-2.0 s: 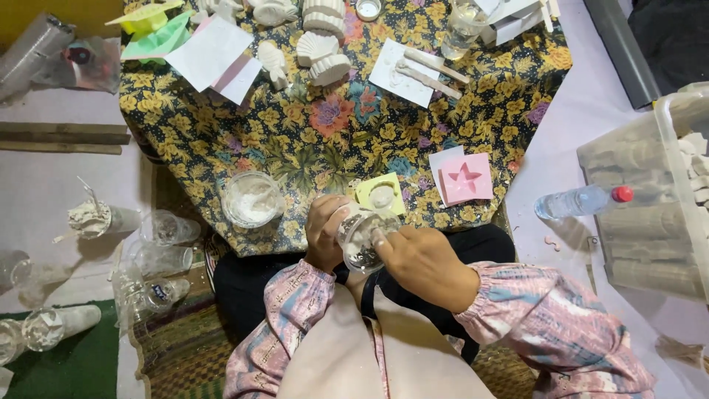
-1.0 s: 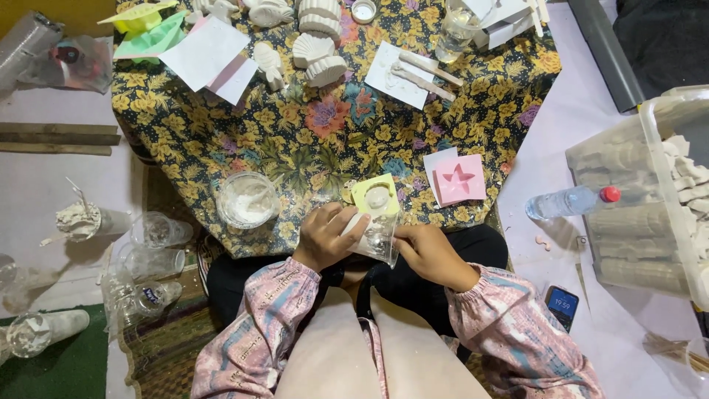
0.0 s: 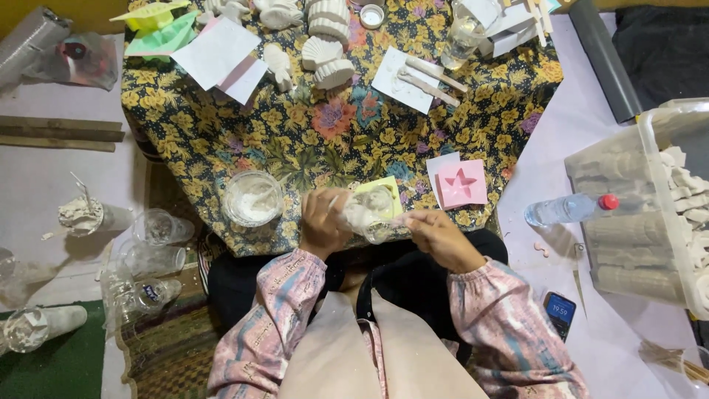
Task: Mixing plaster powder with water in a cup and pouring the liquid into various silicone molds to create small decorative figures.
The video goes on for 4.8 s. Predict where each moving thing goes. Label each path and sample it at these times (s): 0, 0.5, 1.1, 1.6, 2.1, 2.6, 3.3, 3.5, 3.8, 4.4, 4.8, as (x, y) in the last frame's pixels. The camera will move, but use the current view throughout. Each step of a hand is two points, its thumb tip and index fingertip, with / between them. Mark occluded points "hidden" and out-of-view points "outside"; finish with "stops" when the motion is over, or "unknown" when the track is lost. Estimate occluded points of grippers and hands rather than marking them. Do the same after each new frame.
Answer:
clear plastic mixing cup: (366, 213) (315, 180) stops
clear plastic spoon: (388, 228) (405, 182) (391, 182) (373, 191) (371, 190) (368, 184) (370, 187) (372, 191) (370, 187) (374, 181) (375, 181)
plaster-coated wooden stick: (429, 89) (429, 89) (429, 89) (422, 81) (441, 135) (449, 139) (490, 133) (472, 83) (440, 129) (398, 194) (397, 200)
plaster-coated wooden stick: (435, 74) (435, 74) (435, 74) (435, 74) (436, 107) (412, 170) (432, 125) (423, 72) stops
white plaster-stained paper: (405, 80) (405, 80) (405, 80) (405, 80) (423, 123) (400, 178) (406, 134) (393, 75) stops
left hand: (360, 210)/(353, 191) (339, 189)/(292, 174) (397, 188)/(394, 181) (379, 190)/(378, 185) (376, 183)/(373, 180) (372, 186)/(371, 184) (372, 190)/(369, 184) (372, 189)/(373, 183) (370, 188)/(373, 182) (377, 182)/(375, 181) (377, 179)/(376, 179)
right hand: (407, 221)/(394, 225) (437, 177)/(430, 178) (412, 177)/(409, 182) (447, 94)/(452, 88) (473, 136)/(469, 135) (444, 152)/(442, 162) (432, 144)/(442, 137) (420, 96)/(423, 93) (456, 144)/(441, 157) (417, 193)/(406, 192) (416, 199)/(405, 195)

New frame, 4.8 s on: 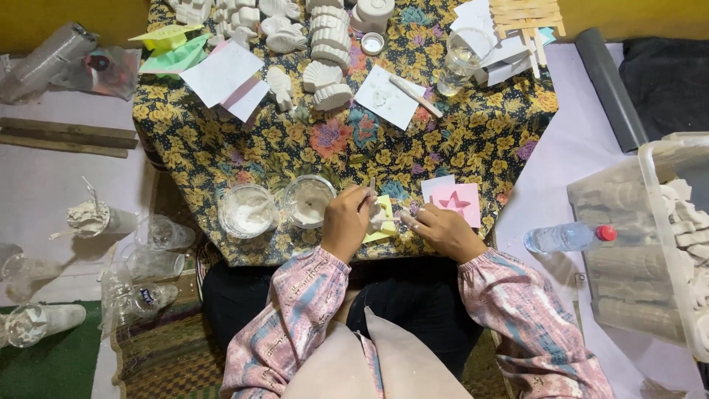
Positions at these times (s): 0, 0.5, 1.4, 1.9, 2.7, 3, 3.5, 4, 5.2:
clear plastic spoon: (372, 199) (371, 201) (378, 221) (377, 221) (373, 222) (372, 221) (378, 217) (375, 218) (376, 223)
left hand: (374, 198)/(374, 198) (373, 195)/(372, 197) (388, 223)/(388, 218) (383, 227)/(387, 221) (370, 225)/(373, 223) (367, 219)/(369, 218) (378, 219)/(382, 220) (378, 215)/(379, 216) (383, 234)/(384, 231)
right hand: (414, 219)/(402, 215) (419, 219)/(407, 216) (416, 224)/(416, 228) (425, 213)/(422, 221) (415, 222)/(408, 221) (411, 224)/(405, 222) (412, 203)/(403, 201) (413, 213)/(403, 210) (415, 220)/(419, 233)

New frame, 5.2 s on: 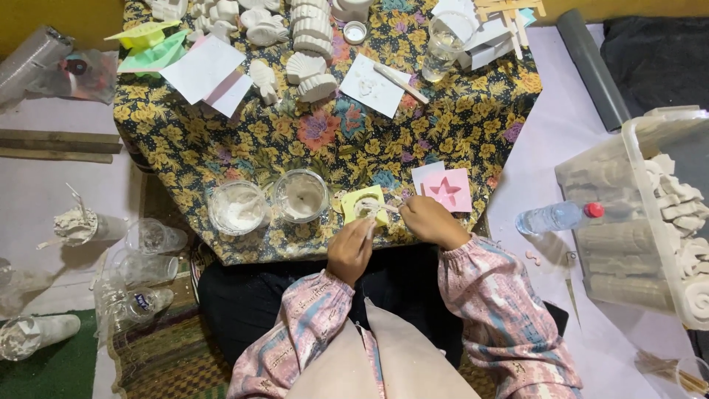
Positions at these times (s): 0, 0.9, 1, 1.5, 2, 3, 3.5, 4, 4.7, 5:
clear plastic spoon: (366, 214) (360, 212) (361, 211) (355, 205) (354, 202) (353, 208) (360, 213) (363, 217) (362, 241) (366, 242)
plaster-coated wooden stick: (388, 207) (388, 216) (392, 212) (386, 204) (382, 207) (394, 204) (392, 207) (381, 224) (382, 75) (383, 90)
left hand: (372, 224)/(373, 221) (365, 208)/(364, 209) (361, 206)/(360, 208) (355, 196)/(353, 201) (353, 191)/(354, 206) (348, 204)/(351, 204) (360, 216)/(365, 213) (365, 220)/(365, 218) (358, 252)/(371, 241) (368, 252)/(374, 246)
right hand: (404, 209)/(409, 222) (407, 222)/(414, 227) (415, 220)/(422, 226) (404, 202)/(396, 202) (410, 201)/(403, 202) (407, 208)/(409, 214) (414, 211)/(412, 221) (401, 233)/(404, 245) (407, 81)/(400, 75) (384, 192)/(387, 189)

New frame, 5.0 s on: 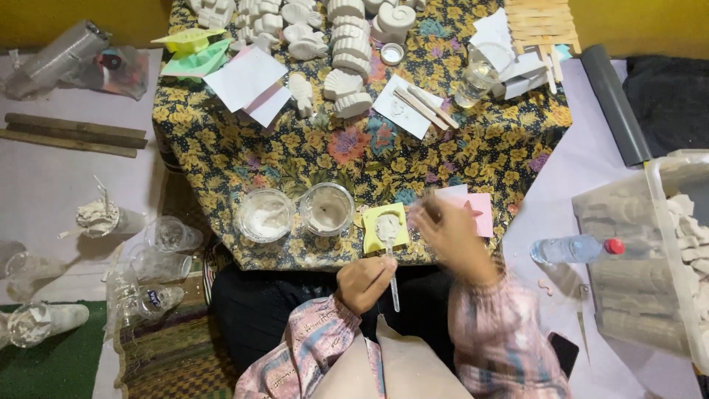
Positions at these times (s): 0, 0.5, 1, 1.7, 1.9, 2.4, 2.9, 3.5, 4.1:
clear plastic mixing cup: (327, 209) (327, 209) (343, 228) (361, 259) (358, 261) (367, 272) (373, 277) (377, 281) (381, 287)
clear plastic spoon: (390, 259) (404, 253) (356, 227) (362, 254) (370, 263) (374, 271) (377, 265) (375, 288) (387, 274)
left hand: (391, 269)/(397, 264) (392, 262)/(381, 270) (368, 225)/(335, 209) (377, 240)/(357, 225) (380, 251)/(357, 221) (373, 241)/(369, 231) (389, 253)/(377, 233) (392, 251)/(380, 233) (393, 258)/(387, 243)
right hand: (410, 212)/(412, 208) (410, 278)/(407, 249) (377, 240)/(373, 231) (379, 267)/(368, 244) (395, 274)/(392, 264) (394, 280)/(386, 257) (402, 282)/(389, 250) (393, 306)/(375, 277) (411, 282)/(414, 280)

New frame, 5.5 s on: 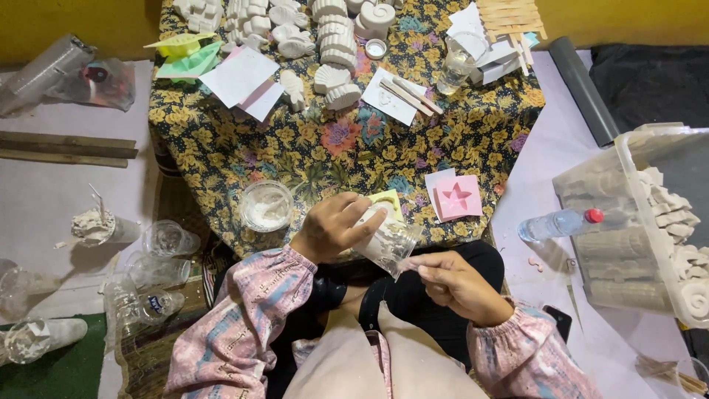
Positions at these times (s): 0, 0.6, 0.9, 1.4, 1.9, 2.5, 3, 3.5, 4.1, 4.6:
clear plastic mixing cup: (384, 239) (378, 238) (376, 240) (377, 240) (360, 230) (326, 216) (319, 207) stops
clear plastic spoon: (394, 257) (398, 265) (393, 259) (391, 254) (406, 255) (395, 207) (396, 199) (374, 205) (370, 202) (373, 197)
plaster-coated wooden stick: (407, 98) (407, 98) (407, 98) (407, 98) (407, 98) (407, 98) (407, 98) (400, 90) (431, 163) (406, 201)
left hand: (373, 215)/(385, 210) (368, 214)/(376, 224) (372, 227)/(354, 228) (364, 224)/(359, 239) (357, 217)/(340, 199) (344, 224)/(303, 212) (400, 205)/(398, 193) (382, 198)/(383, 196) (372, 192)/(373, 189) (376, 196)/(377, 195)
right hand: (423, 272)/(402, 266) (427, 285)/(405, 281) (423, 272)/(406, 275) (414, 270)/(397, 267) (442, 274)/(425, 274) (421, 205)/(417, 208) (413, 203)/(413, 202) (415, 116)/(417, 106) (460, 179)/(452, 173) (426, 207)/(413, 204)

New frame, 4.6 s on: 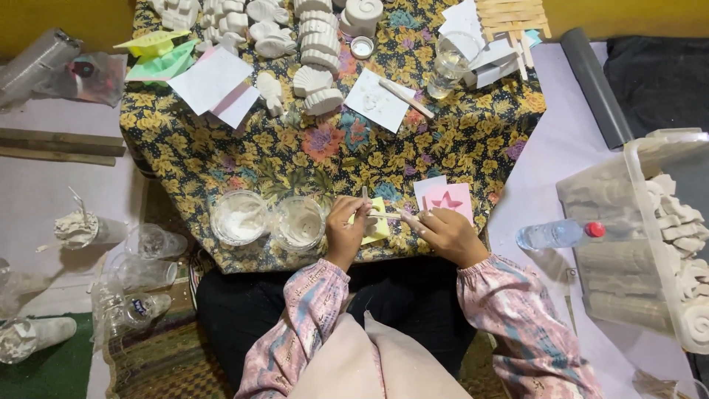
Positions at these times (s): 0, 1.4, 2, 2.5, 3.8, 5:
clear plastic mixing cup: (299, 223) (324, 230) stops
clear plastic spoon: (364, 205) (385, 219) (397, 267) (393, 257) (387, 254) (368, 227)
plaster-coated wooden stick: (392, 216) (401, 115) (403, 181) (404, 238) (393, 233) (391, 216)
left hand: (368, 204)/(369, 203) (393, 230)/(399, 226) (399, 266)/(407, 266) (391, 259)/(399, 253) (386, 253)/(393, 247) (371, 239)/(374, 230)
right hand: (418, 218)/(405, 215) (427, 126)/(414, 122) (440, 191)/(427, 197) (424, 246)/(414, 240) (420, 237)/(410, 231) (420, 225)/(409, 220)

